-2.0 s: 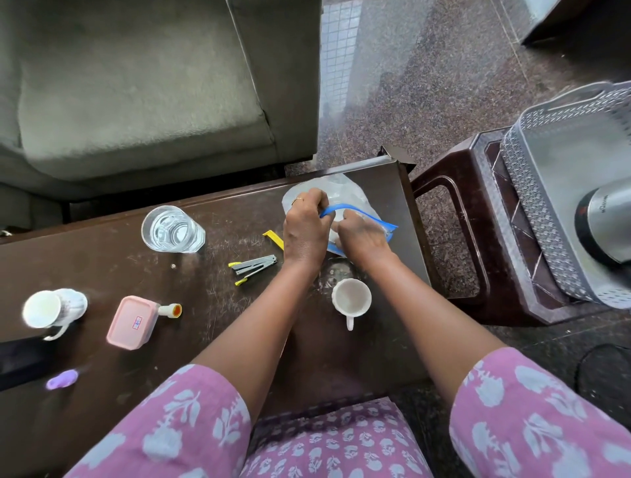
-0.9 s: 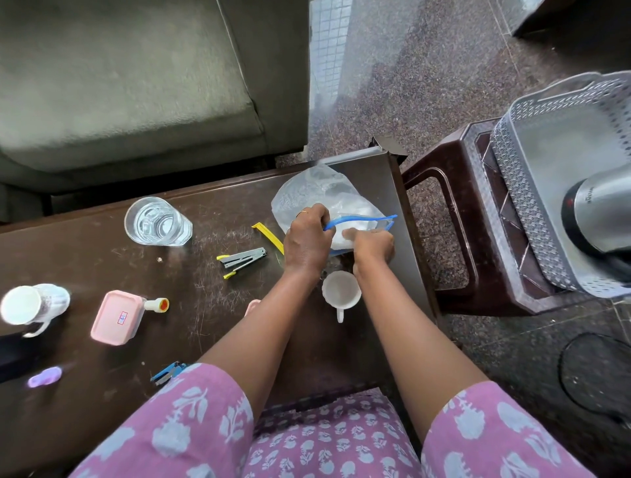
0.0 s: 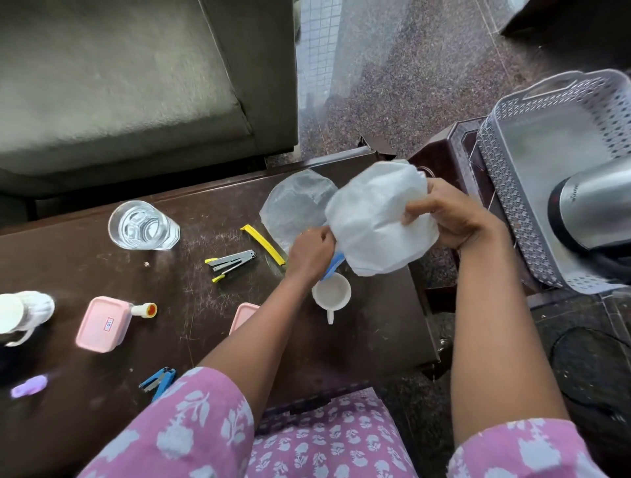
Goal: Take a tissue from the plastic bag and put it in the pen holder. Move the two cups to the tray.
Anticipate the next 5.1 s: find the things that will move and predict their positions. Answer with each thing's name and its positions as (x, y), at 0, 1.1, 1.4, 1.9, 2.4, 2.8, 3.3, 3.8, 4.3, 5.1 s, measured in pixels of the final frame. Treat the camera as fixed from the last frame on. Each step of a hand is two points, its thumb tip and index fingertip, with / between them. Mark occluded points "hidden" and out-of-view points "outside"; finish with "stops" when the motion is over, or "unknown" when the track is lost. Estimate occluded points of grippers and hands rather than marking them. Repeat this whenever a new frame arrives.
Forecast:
clear zip bag with blue seal: (299, 207) (327, 207) (327, 207) (327, 207) (327, 207) (327, 207) (327, 207) (327, 207) (327, 207) (329, 199)
white tissue: (380, 219) (300, 201) (261, 211) (171, 240) outside outside outside outside stops
left hand: (330, 230)/(333, 245) (285, 198)/(316, 206) (272, 216)/(268, 209) (161, 241)/(150, 231) outside outside outside (27, 335)/(25, 336) (262, 251)/(268, 258) (296, 221)/(298, 231)
right hand: (406, 223)/(385, 203) (302, 228)/(305, 212) (284, 220)/(303, 201) (196, 243)/(198, 238) (27, 300)/(6, 296) outside outside (54, 288)/(61, 291) (308, 199)/(310, 200) (359, 193)/(369, 186)

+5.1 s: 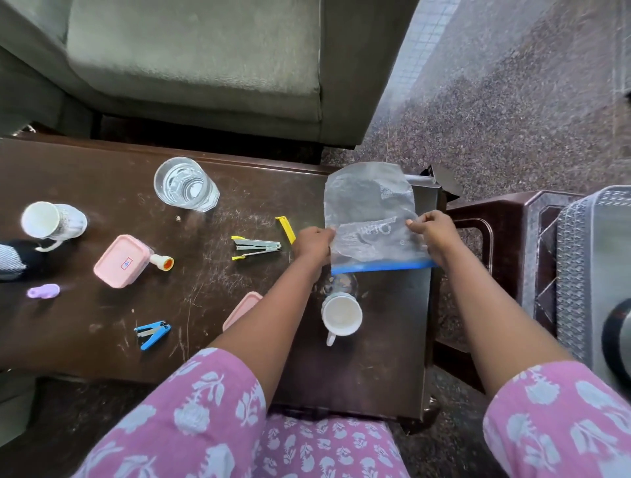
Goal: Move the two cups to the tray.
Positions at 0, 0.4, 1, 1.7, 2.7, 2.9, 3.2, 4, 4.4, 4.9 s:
clear zip bag with blue seal: (373, 219) (377, 218) (390, 235) (391, 229) (399, 239) stops
white tissue: outside outside outside outside outside outside outside outside outside (192, 200)
black mesh pen holder: (18, 260) (18, 260) (18, 260) (18, 260) (18, 260) (18, 260) (18, 260) outside (38, 198) (210, 190)
left hand: (333, 231)/(331, 241) (323, 246)/(333, 238) (352, 237)/(336, 234) (384, 258)/(385, 227) (149, 258)/(142, 240) (68, 275)/(46, 257) outside outside outside (178, 217)/(122, 185)
right hand: (407, 225)/(420, 224) (434, 250)/(420, 245) (426, 251)/(442, 252) (385, 262)/(398, 235) (180, 262)/(177, 252) (102, 270)/(96, 254) outside outside outside/(2, 166) (176, 227)/(216, 170)

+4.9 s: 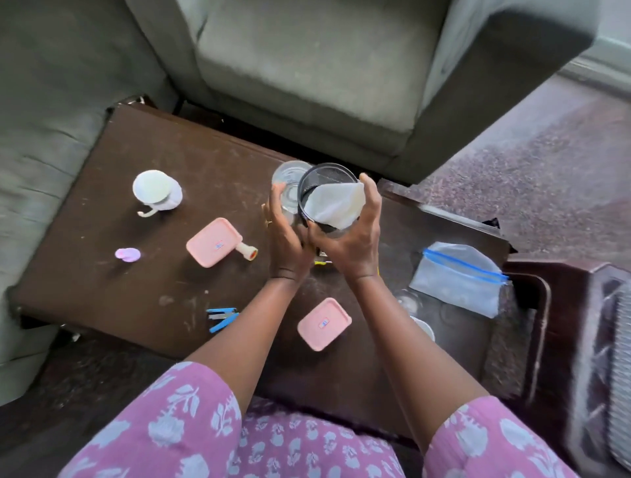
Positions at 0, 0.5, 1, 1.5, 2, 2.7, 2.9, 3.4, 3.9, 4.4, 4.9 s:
white tissue: (335, 204) (356, 209) (344, 201) stops
black mesh pen holder: (329, 197) (351, 206) (342, 200) stops
white cup: (423, 329) (423, 329) (423, 329) (423, 329) (423, 329) (423, 329) (423, 329) (394, 308) (254, 244) (241, 232) (295, 242)
white cup: (157, 190) (157, 190) (157, 190) (157, 190) (157, 190) (157, 190) (157, 190) (157, 190) (157, 190) (158, 186) (220, 189)
left hand: (310, 216)/(274, 177) (309, 212)/(267, 178) (311, 199)/(267, 169) (312, 200)/(269, 170) (311, 199)/(270, 171) (332, 244)/(297, 215) (363, 281)/(343, 249) (328, 282)/(312, 249) (173, 211)/(123, 194) (173, 197)/(138, 175) (235, 203)/(201, 170)
right hand: (311, 224)/(362, 183) (335, 226)/(377, 192) (325, 215)/(366, 187) (322, 212)/(363, 186) (321, 211)/(364, 187) (359, 250)/(387, 231) (388, 288)/(416, 284) (378, 308)/(408, 301) (242, 249)/(262, 233) (228, 243)/(245, 219) (278, 252)/(293, 227)

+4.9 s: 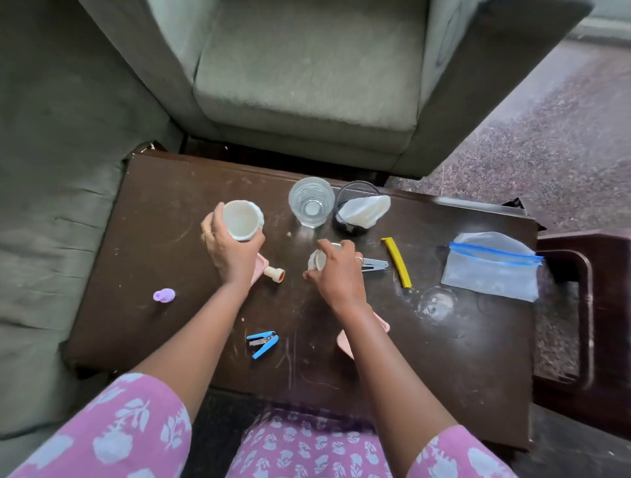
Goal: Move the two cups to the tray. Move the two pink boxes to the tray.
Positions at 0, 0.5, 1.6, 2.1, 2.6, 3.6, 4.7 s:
white cup: (321, 259) (471, 280) outside outside stops
white cup: (242, 221) (403, 266) outside outside outside stops
left hand: (258, 231)/(221, 205) (414, 282)/(389, 244) outside outside outside outside (289, 296)/(278, 273)
right hand: (306, 271)/(316, 244) (450, 286)/(463, 262) outside outside outside outside (336, 319)/(373, 299)

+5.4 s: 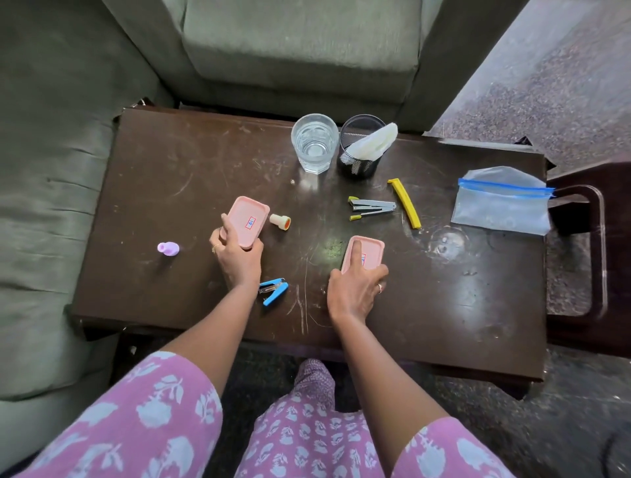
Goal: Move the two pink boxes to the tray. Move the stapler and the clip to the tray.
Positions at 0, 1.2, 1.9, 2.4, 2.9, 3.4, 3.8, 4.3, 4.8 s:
pink lidded box: (246, 221) outside outside outside outside stops
pink lidded box: (363, 256) outside outside outside stops
grey and yellow stapler: (372, 207) (372, 207) (372, 207) (372, 207) (372, 207) (372, 207) (372, 207) (354, 220) (383, 231)
small blue stapler: (273, 290) (273, 290) (273, 290) (273, 290) (273, 290) (273, 290) (273, 290) (276, 287) (339, 266)
left hand: (254, 239)/(220, 215) outside outside outside outside (442, 228)/(440, 210) (329, 251)/(328, 229) (273, 299)/(264, 276) (334, 277)/(329, 252)
right hand: (342, 273)/(359, 242) outside outside outside outside (470, 228)/(466, 219) (384, 219)/(385, 200) (362, 224)/(358, 215) (378, 235)/(388, 229)

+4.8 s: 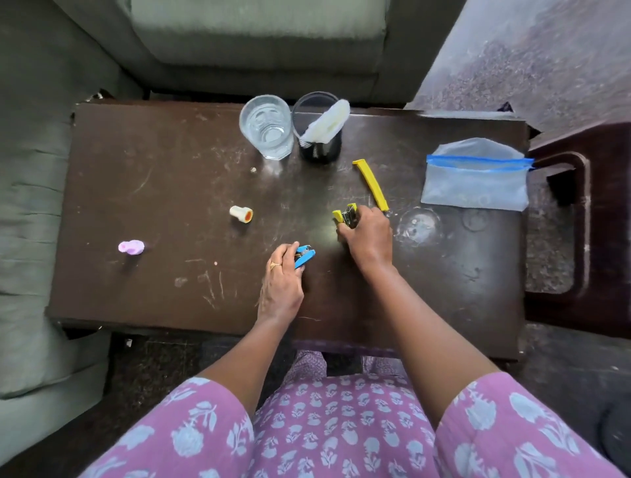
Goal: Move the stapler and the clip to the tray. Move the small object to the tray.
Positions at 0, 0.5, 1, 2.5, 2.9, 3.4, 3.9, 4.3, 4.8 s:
grey and yellow stapler: (346, 217) (617, 185) outside outside stops
small blue stapler: (303, 256) (555, 197) outside outside stops
small purple bottle: (131, 247) (131, 247) (131, 247) (131, 247) (131, 247) (131, 247) (135, 247) (181, 231) (327, 207)
orange nail polish bottle with white cap: (242, 214) (242, 214) (242, 214) (242, 214) (242, 214) (242, 214) (248, 215) (254, 217) (373, 205)
left hand: (299, 268)/(293, 241) (534, 211)/(537, 178) outside (603, 176)/(590, 177) (364, 209)/(365, 206) (182, 241)/(172, 233) (139, 249)/(124, 246) (179, 236)/(168, 229) (332, 215)/(326, 201)
right hand: (341, 222)/(353, 214) (597, 189)/(617, 189) outside (598, 201)/(596, 194) (377, 223)/(386, 214) (244, 227)/(251, 216) (241, 218)/(236, 214) (261, 220)/(254, 213) (369, 212)/(372, 197)

